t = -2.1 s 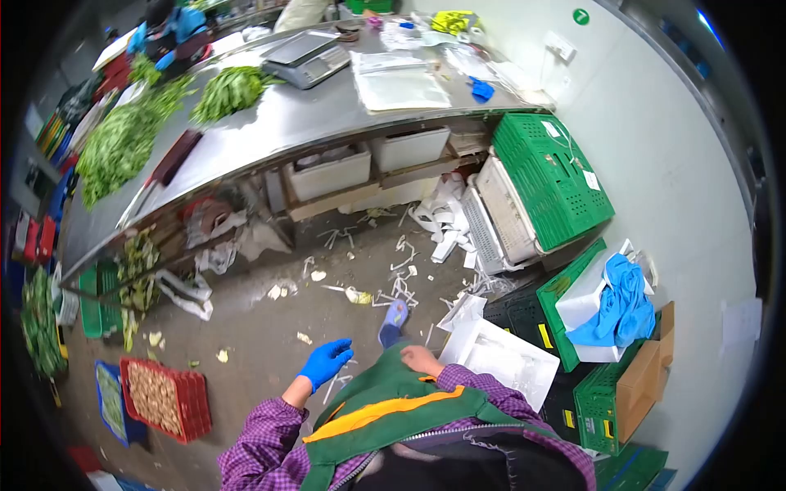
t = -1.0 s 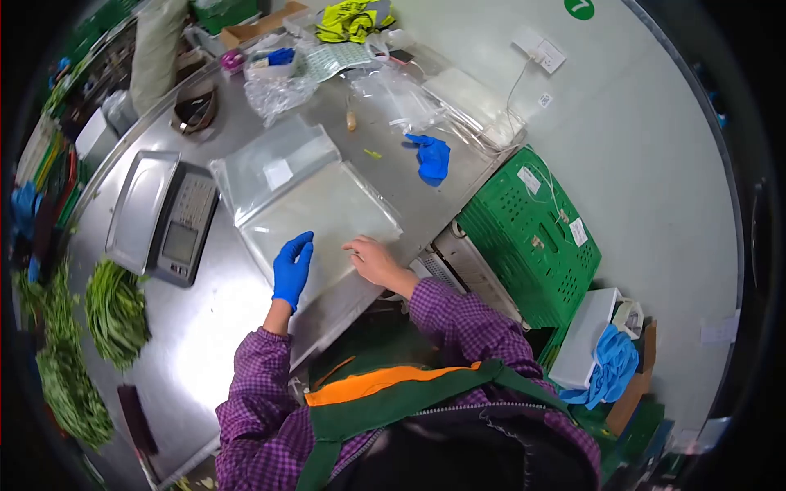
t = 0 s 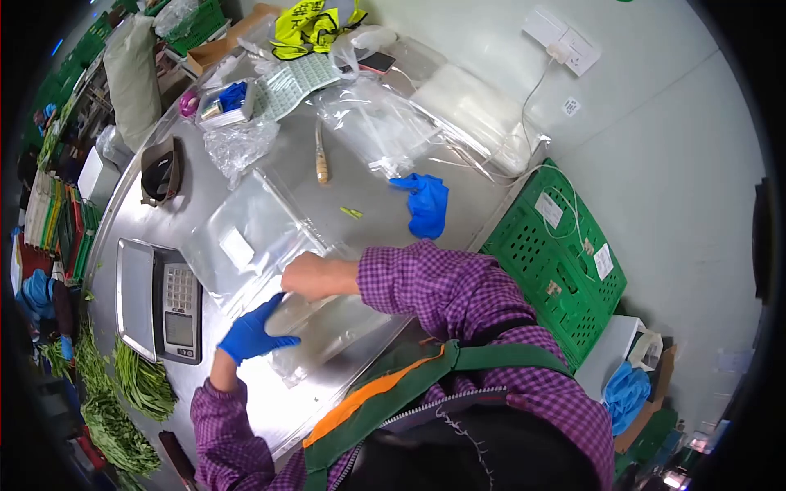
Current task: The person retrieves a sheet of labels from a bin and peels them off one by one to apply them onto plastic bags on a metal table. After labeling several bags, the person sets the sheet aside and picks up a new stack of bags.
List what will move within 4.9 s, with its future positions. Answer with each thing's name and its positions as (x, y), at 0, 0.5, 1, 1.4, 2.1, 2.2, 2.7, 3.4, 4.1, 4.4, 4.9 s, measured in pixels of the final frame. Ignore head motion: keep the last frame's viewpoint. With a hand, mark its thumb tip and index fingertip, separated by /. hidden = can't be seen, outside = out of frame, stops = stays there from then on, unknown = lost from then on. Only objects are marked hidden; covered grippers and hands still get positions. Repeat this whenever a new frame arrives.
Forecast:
stack of plain clear plastic bags: (322, 325) (345, 267) (465, 111) (464, 105) (472, 114) stops
stack of labeled clear plastic bags: (242, 243) (242, 243) (242, 243) (242, 243) (242, 243) (242, 243) (237, 246) (260, 312) (309, 322) (322, 322) (322, 322)
left hand: (288, 335)/(279, 297) (299, 270)/(305, 245) (338, 154)/(340, 141) (373, 271)/(373, 267) (308, 317)/(308, 311) (288, 327)/(287, 319) (235, 312)/(221, 305) (213, 328)/(240, 310) (239, 318)/(247, 316) (230, 341)/(223, 335) (401, 404)/(402, 391)
right hand: (310, 295)/(304, 288) (407, 235)/(392, 222) (504, 116)/(501, 116) (503, 116)/(498, 120) (418, 161)/(417, 150) (356, 189)/(353, 178) (265, 217)/(280, 202) (287, 266)/(277, 271) (328, 314)/(314, 293) (326, 311)/(315, 294) (462, 424)/(459, 418)

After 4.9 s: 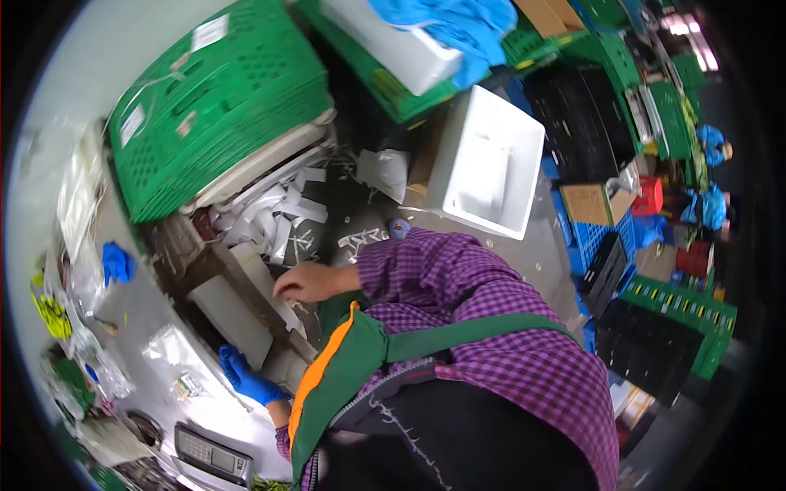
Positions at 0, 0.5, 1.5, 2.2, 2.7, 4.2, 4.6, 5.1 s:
white gridded label sheet: (479, 169) (479, 169) (492, 158) (460, 184) (503, 153) hidden hidden hidden
sheet of small green labels: hidden hidden (527, 174) (490, 177) (546, 155) (213, 438) (221, 413) (222, 401)
left hand: (232, 357)/(224, 348) (396, 289)/(390, 282) (487, 197)/(475, 181) (470, 201)/(453, 198) (509, 169)/(489, 157) (205, 422)/(197, 410) (206, 402)/(201, 396) (208, 392)/(204, 387)
right hand: (286, 296)/(279, 295) (488, 192)/(507, 187) (490, 200)/(492, 192) (487, 197)/(493, 196) (536, 186)/(530, 176) (176, 410)/(179, 408) (167, 393)/(166, 390) (169, 376)/(167, 375)

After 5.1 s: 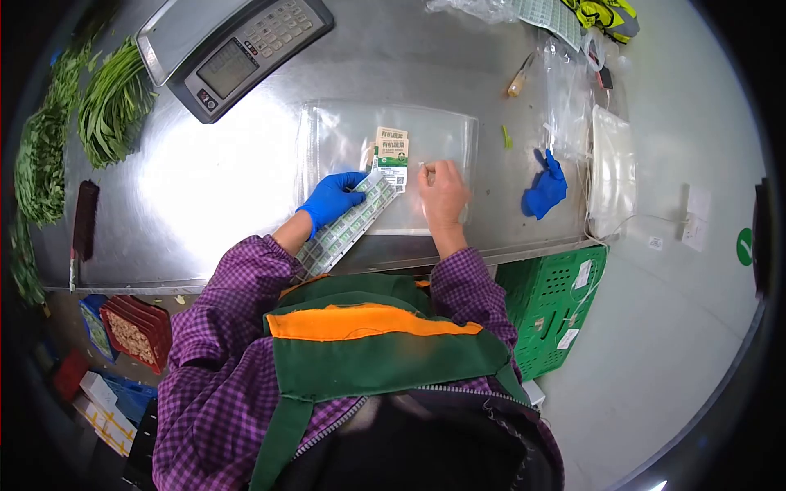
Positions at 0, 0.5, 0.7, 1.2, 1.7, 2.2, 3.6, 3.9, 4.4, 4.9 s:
sheet of small green labels: (348, 223) (349, 227) (361, 241) (389, 242) (387, 267) (353, 285) hidden (298, 226) stops
left hand: (364, 196)/(368, 181) (366, 198)/(370, 183) (373, 221)/(384, 206) (389, 217)/(393, 209) (399, 217)/(402, 220) (376, 224)/(376, 222) (338, 80)/(345, 76) (371, 191)/(372, 182) (344, 47)/(341, 35) (353, 93)/(357, 92)
right hand: (427, 170)/(431, 174) (419, 197)/(424, 186) (406, 219)/(404, 207) (418, 228)/(415, 206) (414, 239)/(411, 218) (396, 246)/(391, 233) (449, 194)/(466, 180) (421, 163)/(433, 146) (430, 163)/(431, 161) (453, 160)/(458, 151)

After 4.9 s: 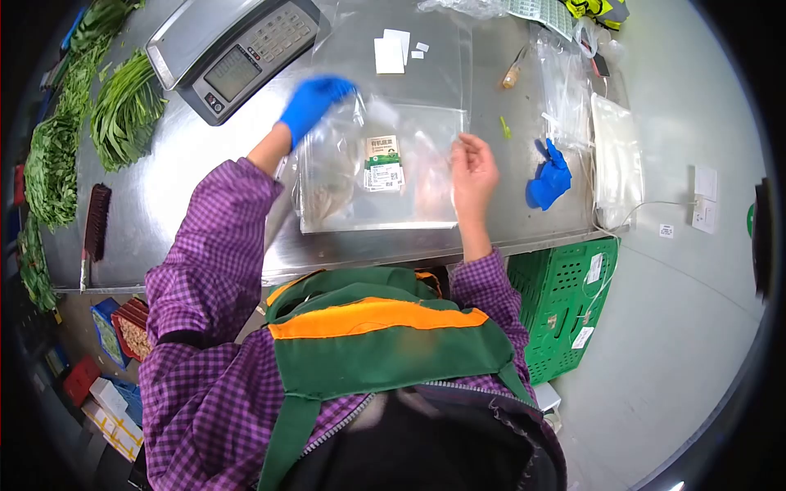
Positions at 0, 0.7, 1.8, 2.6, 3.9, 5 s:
sheet of small green labels: (280, 203) (280, 203) (233, 208) (273, 249) (320, 225) (271, 254)
left hand: (347, 88)/(352, 88) (293, 164)/(261, 132) (251, 195)/(232, 176) (298, 169)/(290, 121) (320, 171)/(325, 166) (343, 128)/(349, 129)

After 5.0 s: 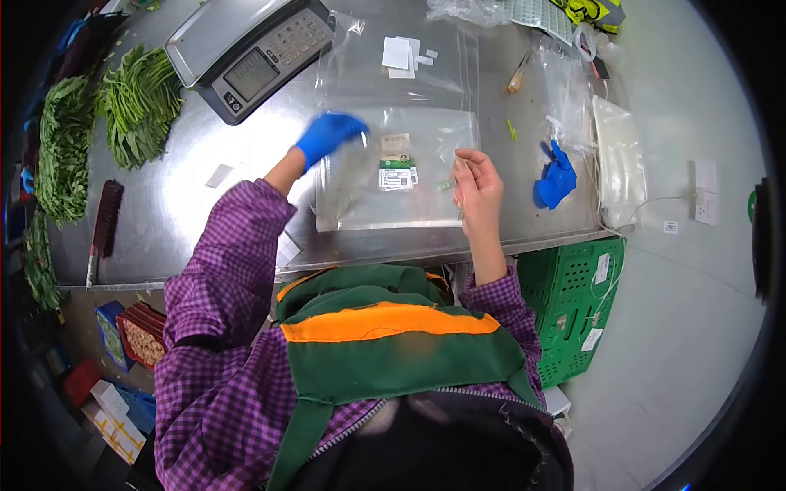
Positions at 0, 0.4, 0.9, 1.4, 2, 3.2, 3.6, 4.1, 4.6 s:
sheet of small green labels: (285, 249) (285, 249) (285, 249) (285, 249) (285, 249) (308, 207) (316, 205) (331, 210) (323, 204)
left hand: (359, 127)/(365, 129) (370, 200)/(366, 186) (334, 28)/(339, 21) (368, 152)/(369, 150) (213, 187)/(175, 176) (299, 205)/(302, 181) (309, 192)/(309, 176) (311, 196)/(283, 147) (312, 192)/(307, 159)
right hand: (455, 165)/(456, 156) (430, 157)/(444, 148) (430, 158)/(437, 148) (453, 161)/(459, 151) (385, 177)/(383, 165) (338, 174)/(339, 149) (333, 198)/(334, 167) (336, 192)/(331, 165) (341, 183)/(339, 174)

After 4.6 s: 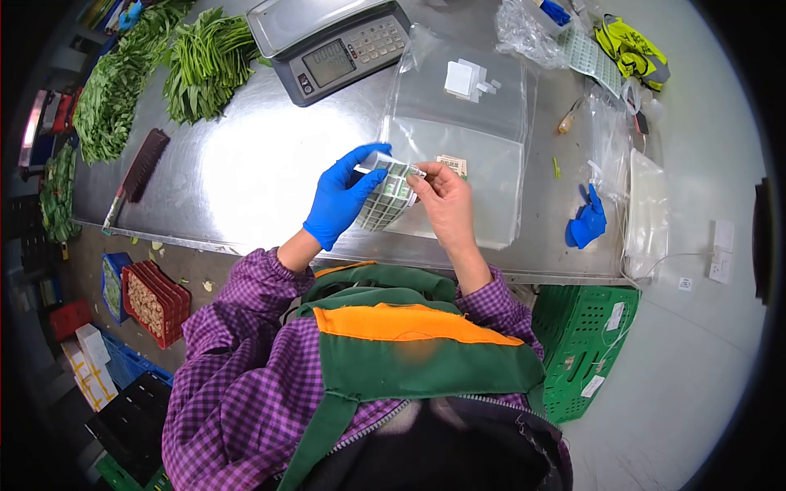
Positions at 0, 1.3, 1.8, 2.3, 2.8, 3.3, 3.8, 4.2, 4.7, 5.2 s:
sheet of small green labels: (388, 193) (384, 206) (304, 201) (277, 201) (277, 201) (277, 201) (277, 201) (284, 198) (292, 194) (302, 222)
left hand: (381, 179)/(382, 148) (386, 180)/(388, 181) (311, 183)/(301, 171) (419, 212)/(417, 202) (409, 57)/(410, 53) (426, 174)/(426, 173) (414, 216)/(416, 205) (422, 76)/(425, 78) (298, 183)/(283, 158) (304, 239)/(301, 203)
right hand: (411, 176)/(410, 168) (414, 178)/(430, 144) (486, 175)/(486, 170) (473, 182)/(477, 184) (500, 178)/(499, 176) (508, 178)/(513, 175) (486, 184)/(493, 173) (524, 190)/(528, 182) (456, 192)/(455, 185) (405, 211)/(402, 204)

